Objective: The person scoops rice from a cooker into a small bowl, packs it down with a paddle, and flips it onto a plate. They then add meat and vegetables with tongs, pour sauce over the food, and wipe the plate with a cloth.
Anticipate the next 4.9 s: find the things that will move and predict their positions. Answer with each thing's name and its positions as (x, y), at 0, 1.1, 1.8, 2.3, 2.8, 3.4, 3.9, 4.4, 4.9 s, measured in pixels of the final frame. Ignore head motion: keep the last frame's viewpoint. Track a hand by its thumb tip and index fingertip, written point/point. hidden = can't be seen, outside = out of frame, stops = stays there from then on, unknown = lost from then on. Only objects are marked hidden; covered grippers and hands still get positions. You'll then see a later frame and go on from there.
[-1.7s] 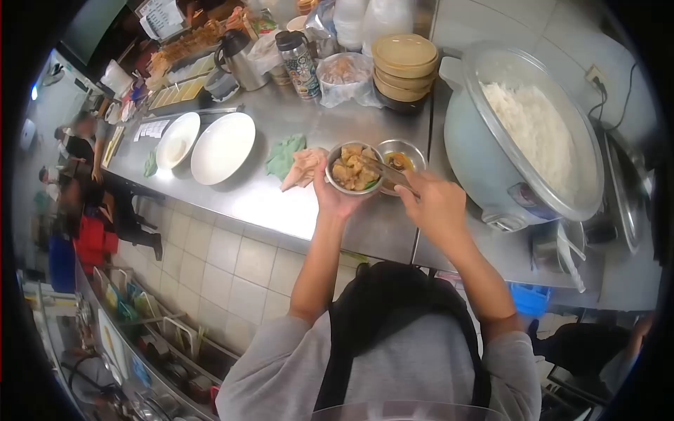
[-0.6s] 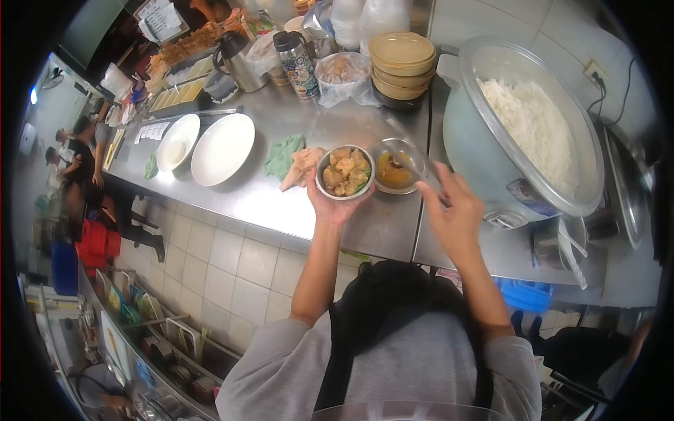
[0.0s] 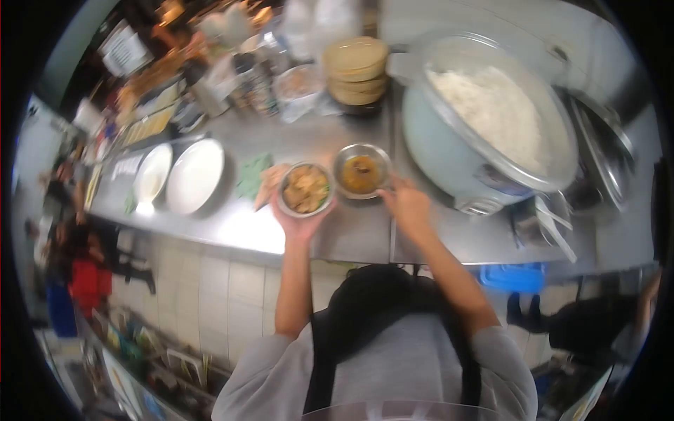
small metal bowl of food: (305, 189) (281, 206) (287, 208) (280, 210) (289, 215) (288, 210) (291, 209) (289, 208) (318, 148)
white plastic rice paddle: (550, 216) (550, 202) (559, 203) (572, 208) (569, 214) (561, 216) (558, 216) (577, 195) (520, 74)
left hand: (273, 189)/(300, 170) (247, 209)/(274, 185) (253, 211)/(280, 185) (252, 223)/(273, 193) (260, 228)/(281, 199) (260, 225)/(280, 196) (261, 220)/(283, 193) (260, 217)/(283, 190) (271, 151)/(315, 125)
right hand: (380, 193)/(393, 173) (559, 214)/(559, 207) (572, 221)/(574, 218) (579, 225)/(582, 227) (577, 224)/(580, 225) (576, 219)/(579, 218) (577, 217)/(581, 214) (590, 217)/(591, 211) (544, 89)/(546, 87)

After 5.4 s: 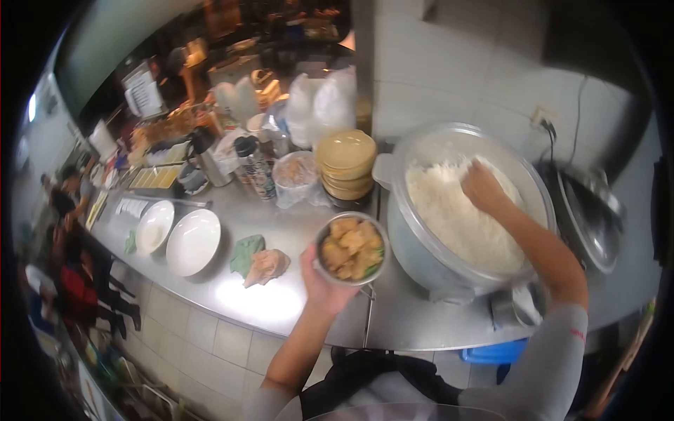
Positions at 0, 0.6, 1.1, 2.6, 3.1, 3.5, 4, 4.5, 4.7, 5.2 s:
small metal bowl of food: (352, 248) (365, 261) (421, 209) (498, 243) (482, 210) (471, 191) (455, 182) (451, 184) (452, 177) (417, 176)
white plastic rice paddle: hidden hidden hidden (514, 255) (522, 229) (527, 210) (477, 182) (472, 177) (503, 138) (457, 212)
left hand: (309, 241)/(350, 224) (326, 253)/(366, 237) (380, 184)/(427, 177) (466, 217)/(496, 203) unknown
right hand: (469, 186)/(473, 189) (470, 177)/(470, 179) (490, 242)/(494, 243) (511, 278)/(515, 280) unknown

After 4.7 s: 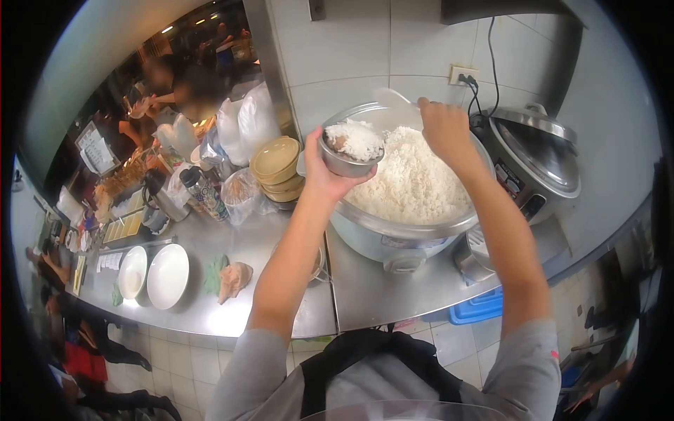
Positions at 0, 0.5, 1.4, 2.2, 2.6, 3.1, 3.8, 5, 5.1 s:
small metal bowl of food: (351, 148) (310, 157) (372, 153) (363, 154) (355, 147) (350, 151) (348, 138) (350, 147) (358, 150)
white plastic rice paddle: (395, 100) (380, 181) (391, 140) (365, 127) (389, 121) (362, 137) (363, 140) (419, 208) (429, 192)
left hand: (319, 128)/(350, 129) (275, 139)/(312, 132) (348, 129)/(370, 131) (329, 126)/(363, 133) (320, 125)/(355, 126) (321, 128)/(353, 128) (320, 131)/(339, 123) (319, 126)/(348, 130) (332, 126)/(357, 130)
right hand: (421, 123)/(419, 119) (385, 171)/(391, 171) (416, 178)/(409, 161) (410, 157)/(396, 141) (408, 160)/(403, 144) (394, 162)/(388, 149) (379, 180)/(379, 162) (437, 205)/(440, 201) (448, 193)/(450, 192)

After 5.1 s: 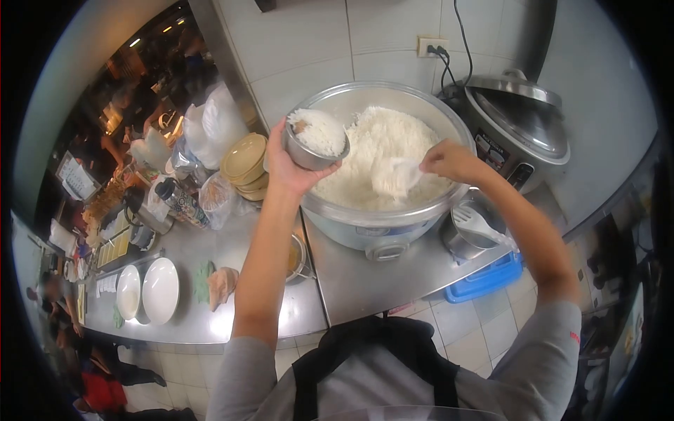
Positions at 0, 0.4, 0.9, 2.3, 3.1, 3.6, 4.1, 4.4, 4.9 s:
small metal bowl of food: (315, 139) (337, 136) (335, 126) (326, 137) (314, 147) (315, 151) (316, 155) (299, 171) (268, 205)
white plastic rice paddle: (400, 174) (362, 127) (351, 107) (332, 105) (313, 123) (309, 133) (318, 154) (297, 154) (251, 184)
left hand: (282, 119)/(314, 118) (309, 116)/(332, 116) (302, 112)/(332, 108) (290, 118)/(327, 119) (279, 128)/(320, 129) (273, 130)/(317, 132) (272, 139)/(319, 134) (250, 156)/(298, 140) (227, 196)/(262, 171)
right hand: (420, 172)/(424, 171) (382, 166)/(375, 151) (387, 138)/(378, 124) (382, 115)/(369, 106) (380, 135)/(349, 123) (382, 132)/(342, 122) (389, 139)/(349, 138) (373, 144)/(332, 132) (322, 193)/(285, 181)

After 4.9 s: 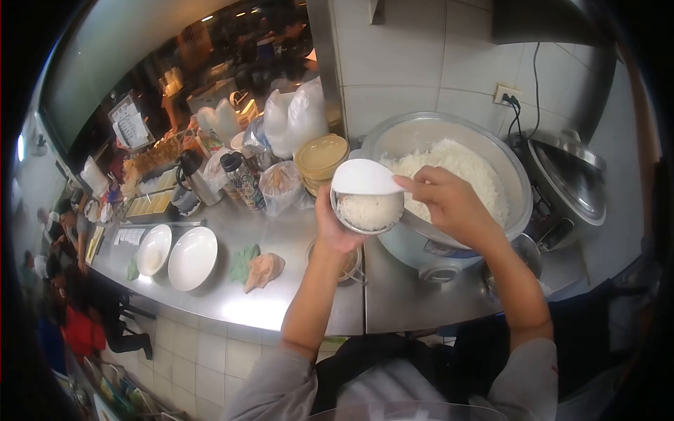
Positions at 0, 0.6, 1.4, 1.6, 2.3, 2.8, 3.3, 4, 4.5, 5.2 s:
small metal bowl of food: (368, 202) (326, 219) (310, 238) (308, 242) (368, 158) (424, 160) (422, 160) (409, 159) (412, 170) (422, 169)
white plastic rice paddle: (368, 178) (350, 173) (437, 157) (424, 182) (470, 183) (444, 162) (446, 149) (432, 156) (427, 158) (438, 154)
left hand: (330, 183)/(369, 170) (288, 207)/(325, 191) (284, 238)/(310, 221) (281, 243)/(305, 228) (336, 144)/(368, 135) (406, 139)/(426, 133) (399, 144)/(425, 139) (383, 144)/(409, 133) (384, 148)/(413, 145) (395, 150)/(429, 151)
right hand: (429, 202)/(402, 184) (401, 222)/(376, 200) (454, 152)/(452, 152) (438, 172)/(441, 177) (483, 194)/(482, 195) (449, 208)/(446, 183) (467, 185)/(466, 171) (447, 197)/(446, 176) (455, 197)/(446, 172) (490, 186)/(471, 165)

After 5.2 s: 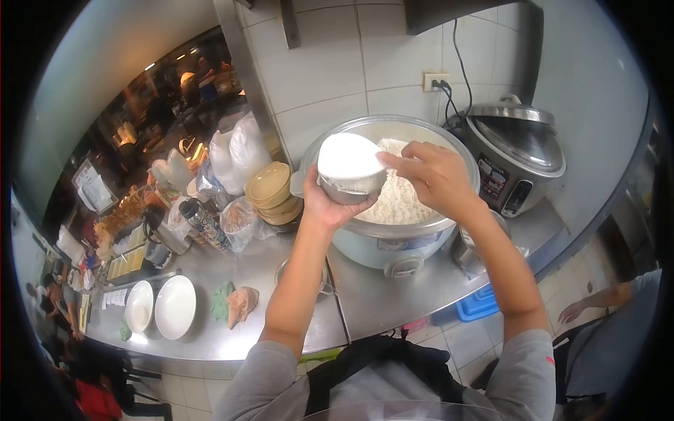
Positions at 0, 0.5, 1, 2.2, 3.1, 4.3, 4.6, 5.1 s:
small metal bowl of food: (351, 175) (350, 180) (340, 189) (334, 214) (286, 243) (269, 273) (267, 277) (275, 261)
white plastic rice paddle: (352, 157) (345, 168) (363, 190) (350, 205) (311, 235) (268, 264) (331, 154) (395, 214)
left hand: (320, 164)/(354, 156) (321, 164)/(360, 161) (316, 177)/(353, 172) (300, 222)/(320, 190) (257, 256)/(274, 226) (239, 280)/(257, 254) (238, 282)/(258, 259) (245, 262)/(265, 242)
right hand: (413, 172)/(385, 158) (409, 173)/(378, 163) (426, 186)/(396, 181) (376, 264)/(374, 229) (333, 276)/(329, 249) (304, 283)/(294, 268) (375, 172)/(360, 160) (416, 202)/(416, 200)

